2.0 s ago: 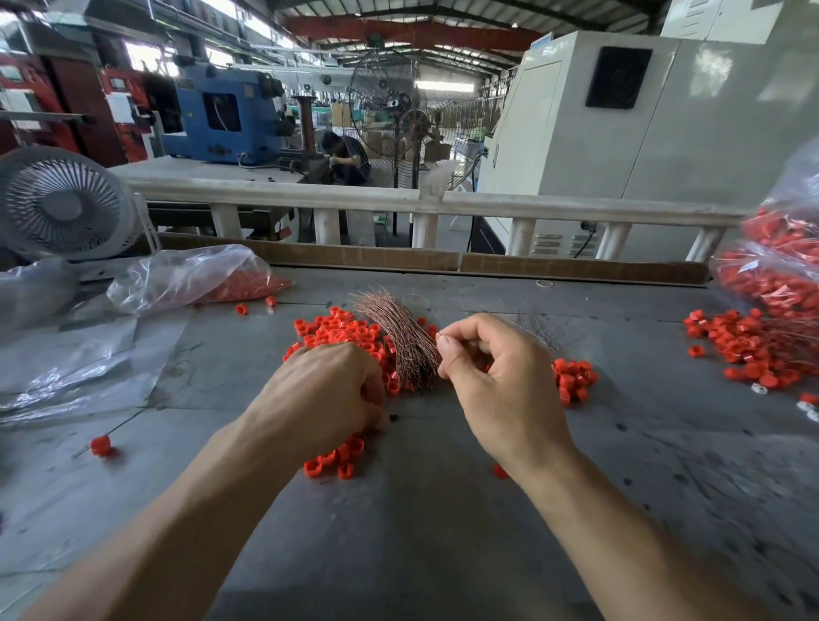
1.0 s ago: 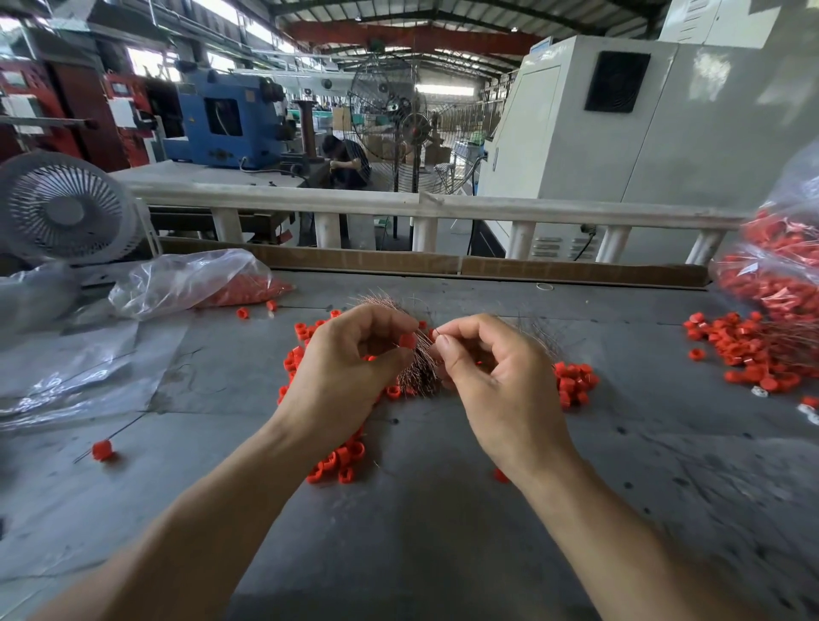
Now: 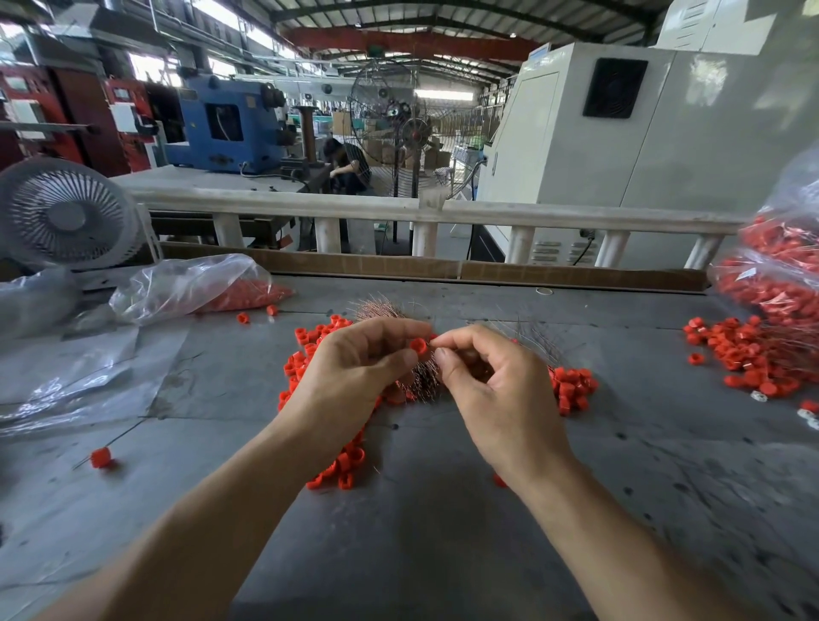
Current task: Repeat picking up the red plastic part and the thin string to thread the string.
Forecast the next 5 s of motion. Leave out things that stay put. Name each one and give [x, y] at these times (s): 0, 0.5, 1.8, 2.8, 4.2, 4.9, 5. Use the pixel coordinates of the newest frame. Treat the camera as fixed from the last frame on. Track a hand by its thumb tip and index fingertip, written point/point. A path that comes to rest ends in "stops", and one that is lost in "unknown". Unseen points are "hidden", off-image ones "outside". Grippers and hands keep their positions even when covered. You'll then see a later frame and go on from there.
thin copper-colored string: [430, 344] [431, 350] [428, 358] [433, 351] [413, 326] hidden hidden
left hand: [416, 358]/[435, 333] [414, 358]/[435, 335] [410, 360]/[426, 341] [412, 354]/[431, 341] [413, 342]/[421, 334] stops
right hand: [440, 351]/[431, 351] [438, 356]/[429, 356] [431, 361]/[431, 365] [437, 353]/[434, 359] [505, 358]/[497, 361] [478, 397]/[486, 400] [479, 395]/[492, 401]

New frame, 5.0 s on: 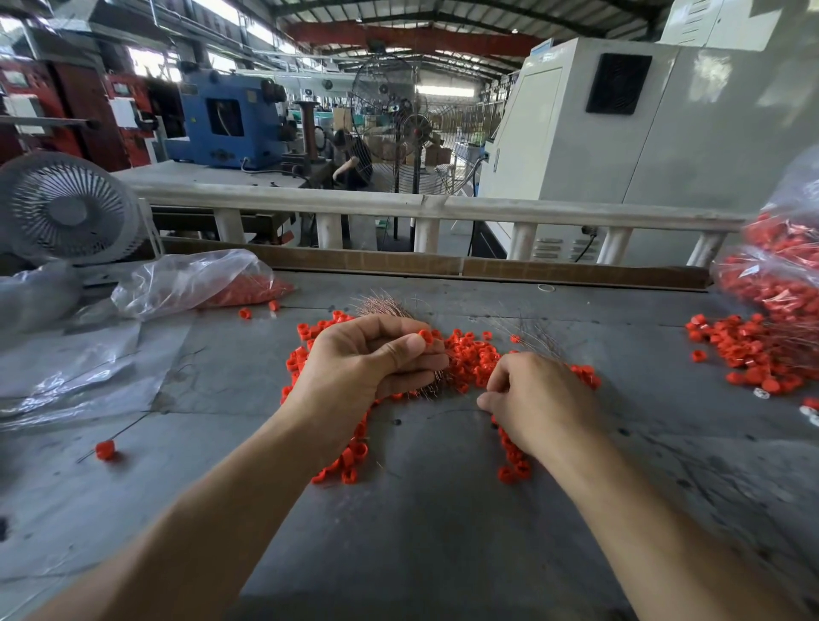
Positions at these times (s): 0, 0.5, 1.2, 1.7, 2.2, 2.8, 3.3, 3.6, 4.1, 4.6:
small red plastic insert: hidden hidden hidden [453, 344] [446, 341] [439, 337] [433, 340] hidden hidden hidden
left hand: [420, 340]/[427, 333] [422, 342]/[428, 335] [424, 342]/[430, 336] [424, 344]/[432, 336] [421, 340]/[430, 334] [428, 346]/[435, 339] [427, 346]/[433, 339] [421, 343]/[427, 339] [427, 345]/[435, 349] [422, 344]/[435, 358]
right hand: [481, 391]/[494, 397] [484, 389]/[497, 402] [492, 362]/[495, 378] [459, 332]/[451, 348] [455, 343]/[444, 332] [442, 342]/[442, 338] [442, 345]/[435, 337] [434, 352]/[427, 337] [437, 346]/[440, 343] [441, 352]/[443, 347]

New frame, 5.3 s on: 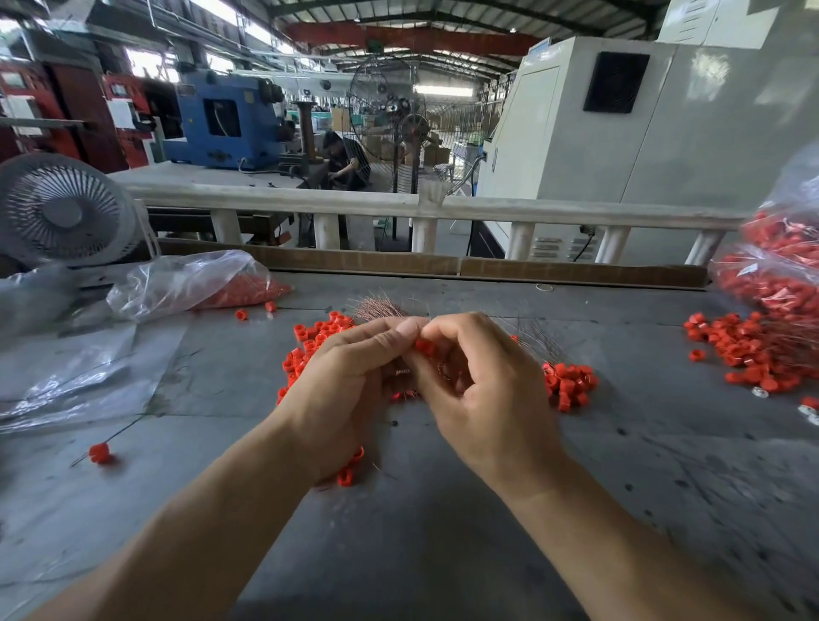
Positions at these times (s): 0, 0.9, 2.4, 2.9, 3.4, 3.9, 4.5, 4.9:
red plastic cap: [424, 346] [410, 371] hidden hidden hidden hidden hidden hidden
thin copper-colored string: [412, 334] [385, 352] hidden hidden hidden hidden hidden hidden
thin copper-colored string: hidden hidden hidden [421, 370] [435, 360] [430, 360] [440, 359] [431, 361]
left hand: [412, 329]/[438, 338] [361, 327]/[376, 341] [401, 354]/[402, 376] [416, 370]/[413, 383] [420, 357]/[416, 377] [409, 346]/[407, 362] [385, 379]/[379, 374] [384, 391]/[382, 379]
right hand: [414, 346]/[431, 337] [405, 376]/[400, 360] [467, 400]/[469, 399] [461, 389]/[463, 392] [451, 360]/[456, 360] [447, 366]/[451, 366] [450, 360]/[448, 373] [442, 361]/[441, 375]

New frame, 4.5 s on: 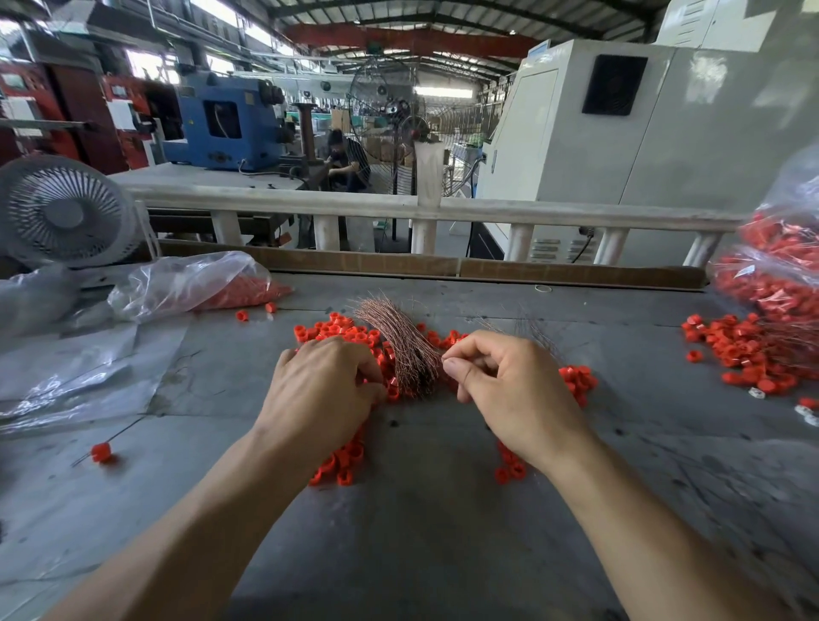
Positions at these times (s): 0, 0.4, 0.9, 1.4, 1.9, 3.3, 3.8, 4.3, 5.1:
red plastic cap: hidden hidden hidden [411, 344] [419, 345] [429, 338] [423, 338] [419, 334] [410, 341]
thin copper-colored string: [439, 360] [431, 361] [435, 348] [429, 344] [430, 343] [439, 345] [437, 345] [431, 357] hidden
left hand: [385, 380]/[379, 375] [384, 392]/[382, 380] [411, 368]/[402, 356] [417, 365]/[420, 337] [430, 363]/[430, 335] [415, 345]/[428, 329] [411, 345]/[428, 327] [410, 342]/[421, 334] [403, 346]/[413, 343]
right hand: [450, 361]/[447, 374] [441, 361]/[441, 376] [447, 347]/[441, 357] [445, 345]/[433, 345] [437, 344]/[433, 349] [442, 346]/[437, 348] [444, 348]/[435, 349] [436, 373]/[416, 357] [505, 362]/[497, 361]

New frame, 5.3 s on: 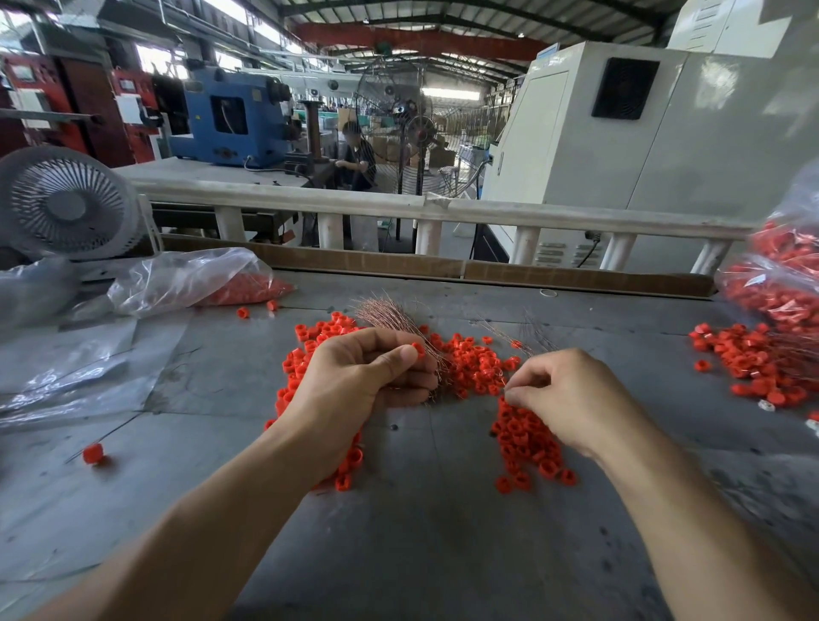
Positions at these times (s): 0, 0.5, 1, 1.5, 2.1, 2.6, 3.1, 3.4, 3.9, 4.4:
small red plastic insert: hidden [501, 396] [444, 362] [440, 356] [435, 348] [432, 348] hidden hidden hidden hidden
left hand: [409, 353]/[420, 349] [411, 355]/[421, 352] [414, 352]/[422, 349] [410, 348]/[419, 343] [425, 354]/[434, 345] [426, 356]/[433, 347] [424, 360]/[435, 353] [423, 355]/[431, 357] [417, 352]/[435, 361] [417, 350]/[432, 360]
right hand: [496, 395]/[494, 380] [501, 383]/[513, 400] [449, 361]/[444, 364] [446, 356]/[440, 354] [441, 352]/[437, 347] [440, 358]/[434, 352] [437, 362]/[432, 356] [420, 366]/[422, 347] [434, 360]/[436, 354] [430, 351]/[433, 351]

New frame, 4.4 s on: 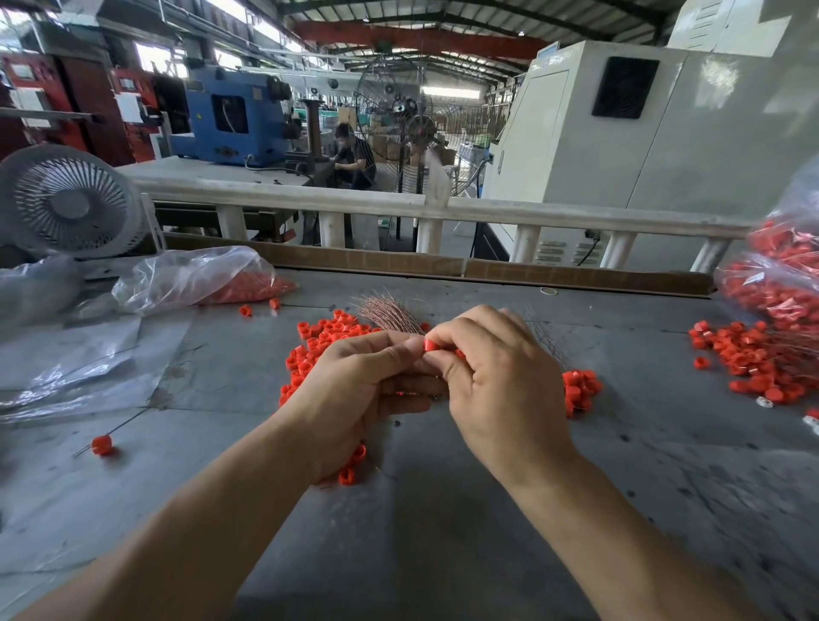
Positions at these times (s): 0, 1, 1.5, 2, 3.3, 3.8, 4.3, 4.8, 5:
red plastic cap: [430, 344] [426, 355] [424, 365] [421, 364] hidden hidden hidden hidden hidden
thin copper-colored string: hidden [416, 344] [404, 343] [399, 345] hidden hidden hidden hidden hidden
left hand: [420, 347]/[434, 357] [410, 344]/[412, 345] [390, 331]/[389, 337] [382, 325]/[386, 329] [384, 356]/[391, 352] [399, 366]/[403, 366] [419, 360]/[434, 344] [424, 352]/[431, 346] [427, 345]/[422, 338]
right hand: [433, 348]/[435, 348] [424, 361]/[420, 339] [423, 372]/[421, 365] [421, 371]/[414, 359] [527, 349]/[523, 342] [447, 362]/[454, 366] [439, 346]/[444, 356] [431, 357]/[414, 337] [426, 348]/[421, 349]

